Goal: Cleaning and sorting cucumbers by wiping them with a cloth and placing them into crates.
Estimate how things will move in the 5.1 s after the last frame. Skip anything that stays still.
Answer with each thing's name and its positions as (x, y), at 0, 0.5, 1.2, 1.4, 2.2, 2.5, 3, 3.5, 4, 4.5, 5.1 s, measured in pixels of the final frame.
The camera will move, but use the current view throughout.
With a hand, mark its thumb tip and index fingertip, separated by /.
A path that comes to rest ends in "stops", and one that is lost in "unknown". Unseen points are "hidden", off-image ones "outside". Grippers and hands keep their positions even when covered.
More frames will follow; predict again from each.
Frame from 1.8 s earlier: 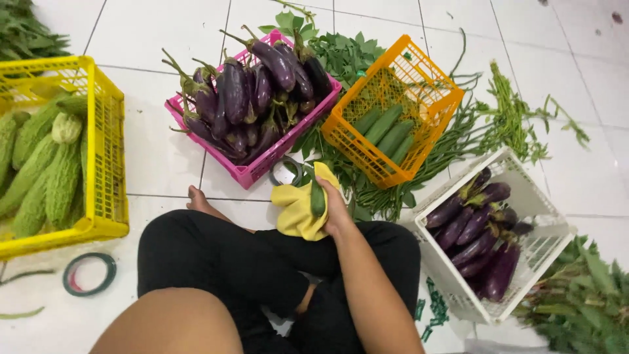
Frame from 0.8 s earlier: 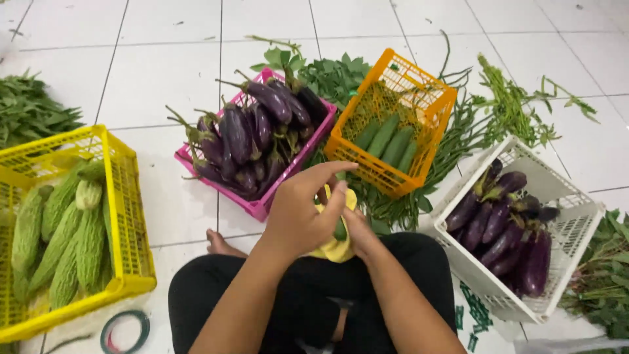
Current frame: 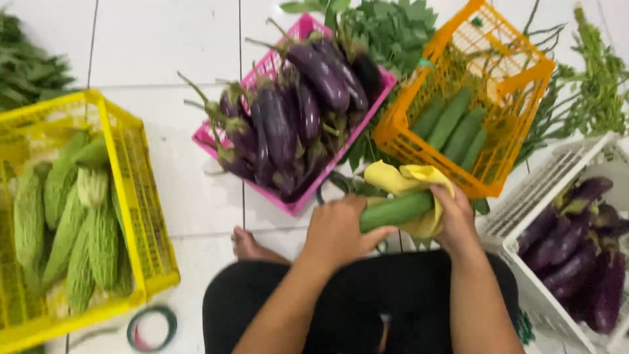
green cucumber: (395, 211) (411, 223) outside outside outside outside outside outside outside (405, 352) (342, 273)
yellow cloth: (413, 187) (436, 182) (460, 345) outside outside outside outside outside (445, 353) (436, 280) (326, 294)
left hand: (388, 241)/(361, 221) (411, 250)/(383, 253) outside outside outside outside outside outside outside (394, 349)/(395, 283) (318, 309)/(325, 246)
right hand: (438, 192)/(429, 187) (473, 203)/(459, 193) (539, 341)/(521, 323) outside outside outside outside outside/(474, 342) (557, 325)/(507, 337) (482, 295)/(450, 262) (342, 343)/(327, 313)

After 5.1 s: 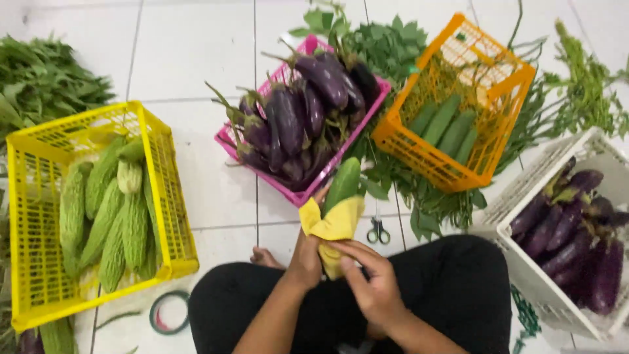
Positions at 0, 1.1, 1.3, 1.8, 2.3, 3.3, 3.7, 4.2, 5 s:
green cucumber: (342, 195) (312, 208) (333, 216) (331, 227) (349, 203) (404, 96) (404, 113) stops
yellow cloth: (332, 226) (354, 226) (358, 236) (381, 232) (378, 239) (401, 214) (377, 218) (399, 239) outside
left hand: (326, 228)/(330, 187) (326, 241)/(311, 201) (331, 249)/(316, 206) (342, 233)/(336, 208) (345, 204)/(343, 188) (394, 107)/(399, 93) (438, 143)/(430, 137) (402, 256)/(393, 243) outside/(452, 352)
right hand: (346, 261)/(333, 242) (345, 259)/(352, 233) (343, 259)/(351, 226) (385, 244)/(382, 229) (379, 259)/(373, 248) (366, 229)/(358, 213) (367, 234)/(362, 221) (401, 225)/(391, 223) outside

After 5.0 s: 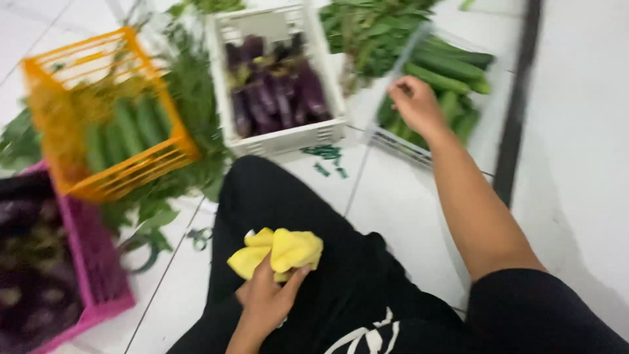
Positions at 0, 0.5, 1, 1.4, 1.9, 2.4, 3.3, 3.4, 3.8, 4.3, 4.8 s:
yellow cloth: (277, 252) (327, 256) (327, 256) (327, 256) (304, 277) (186, 273) (178, 278) (177, 265) (157, 289) (173, 212) (168, 249)
green cucumber: hidden (430, 111) (436, 104) (338, 114) (92, 300) (74, 328) (157, 295) (155, 280) (128, 273) (153, 260) (156, 308)
left hand: (303, 272)/(292, 251) (301, 285)/(299, 251) (277, 289)/(277, 264) (275, 271)/(267, 240) (86, 294)/(78, 279) (59, 344)/(51, 311) (168, 297)/(172, 266) (163, 293)/(154, 264) (126, 291)/(96, 280) (152, 297)/(133, 285) (160, 301)/(176, 293)
right hand: (391, 89)/(390, 90) (413, 117)/(445, 98) (419, 122)/(436, 96) (328, 138)/(337, 130) (265, 301)/(231, 281) (157, 249)/(148, 247) (125, 244)/(139, 250) (128, 228)/(127, 236) (131, 246)/(141, 250) (141, 210)/(134, 222) (127, 234)/(139, 248)

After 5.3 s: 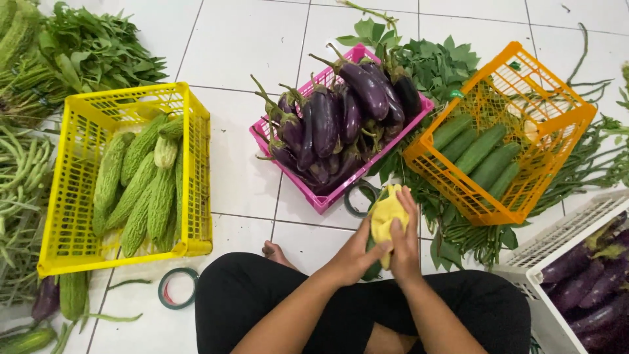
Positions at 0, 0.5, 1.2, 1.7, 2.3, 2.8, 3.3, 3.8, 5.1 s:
yellow cloth: (388, 218) (428, 224) (400, 217) (395, 213) (412, 208) (372, 256) (409, 234) (431, 227) (408, 241)
green cucumber: (374, 246) (408, 254) (383, 236) (379, 246) (389, 235) (370, 209) (415, 220) (411, 220) (394, 230)
left hand: (390, 242)/(381, 214) (409, 283)/(404, 249) (385, 234)/(383, 227) (387, 230)/(380, 228) (382, 259)/(397, 213) (389, 234)/(358, 185) (411, 261)/(389, 205) (405, 262)/(396, 234) (394, 267)/(389, 249)
right hand: (395, 218)/(397, 193) (447, 203)/(427, 202) (413, 211)/(405, 205) (418, 203)/(410, 203) (429, 194)/(429, 191) (387, 219)/(372, 217) (456, 215)/(421, 206) (434, 211)/(443, 194) (426, 193)/(414, 194)

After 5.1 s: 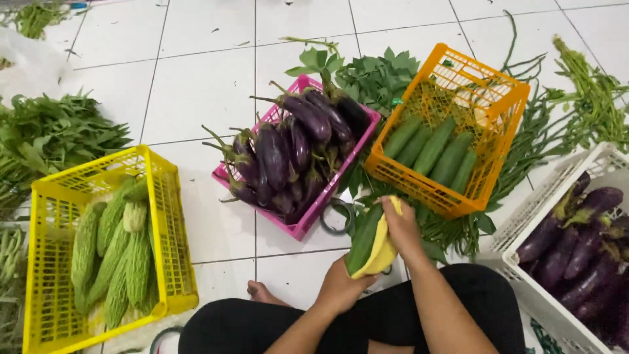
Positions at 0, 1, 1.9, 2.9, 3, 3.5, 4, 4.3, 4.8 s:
yellow cloth: (381, 246) (379, 247) (421, 217) (388, 221) (381, 220) (378, 212) (356, 235) (360, 243) (358, 236)
green cucumber: (365, 238) (363, 247) (381, 245) (369, 243) (365, 242) (363, 241) (338, 238) stops
left hand: (371, 275)/(365, 258) (368, 268)/(356, 250) (377, 276)/(375, 232) (368, 271)/(367, 256) (365, 266)/(359, 248) (383, 276)/(357, 225) (361, 245)/(348, 227) (357, 244)/(349, 235) (358, 244)/(348, 238)
right hand: (385, 196)/(376, 199) (372, 220)/(375, 223) (446, 192)/(442, 187) (394, 197)/(384, 205) (386, 197)/(376, 206) (394, 223)/(382, 206) (388, 251)/(354, 234) (363, 223)/(354, 226) (346, 167)/(356, 160)

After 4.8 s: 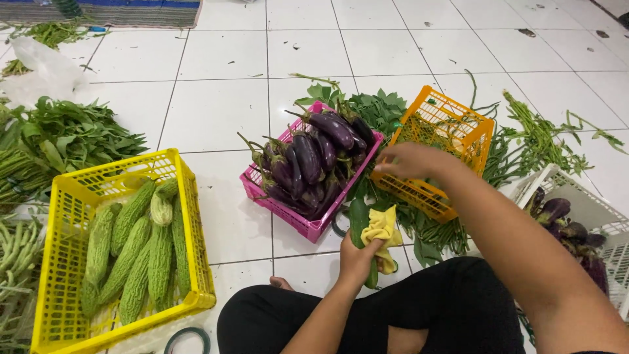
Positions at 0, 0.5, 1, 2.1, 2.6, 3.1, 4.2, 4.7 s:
yellow cloth: (382, 232) (382, 232) (385, 231) (381, 226) (418, 207) (386, 201) (392, 234) (396, 228)
green cucumber: (362, 236) (362, 234) (366, 235) (361, 226) (388, 227) (386, 231) (390, 249) (387, 252)
left hand: (384, 238)/(372, 235) (385, 238)/(371, 234) (385, 245)/(375, 231) (380, 241)/(366, 229) (396, 254)/(382, 220) (395, 254)/(380, 229) (394, 270)/(388, 268) (392, 269)/(384, 261)
right hand: (377, 170)/(380, 167) (372, 139)/(368, 114) (378, 99)/(387, 55) (359, 156)/(366, 148) (402, 204)/(424, 168) (408, 201)/(400, 186) (406, 229)/(404, 218) (391, 221)/(393, 218)

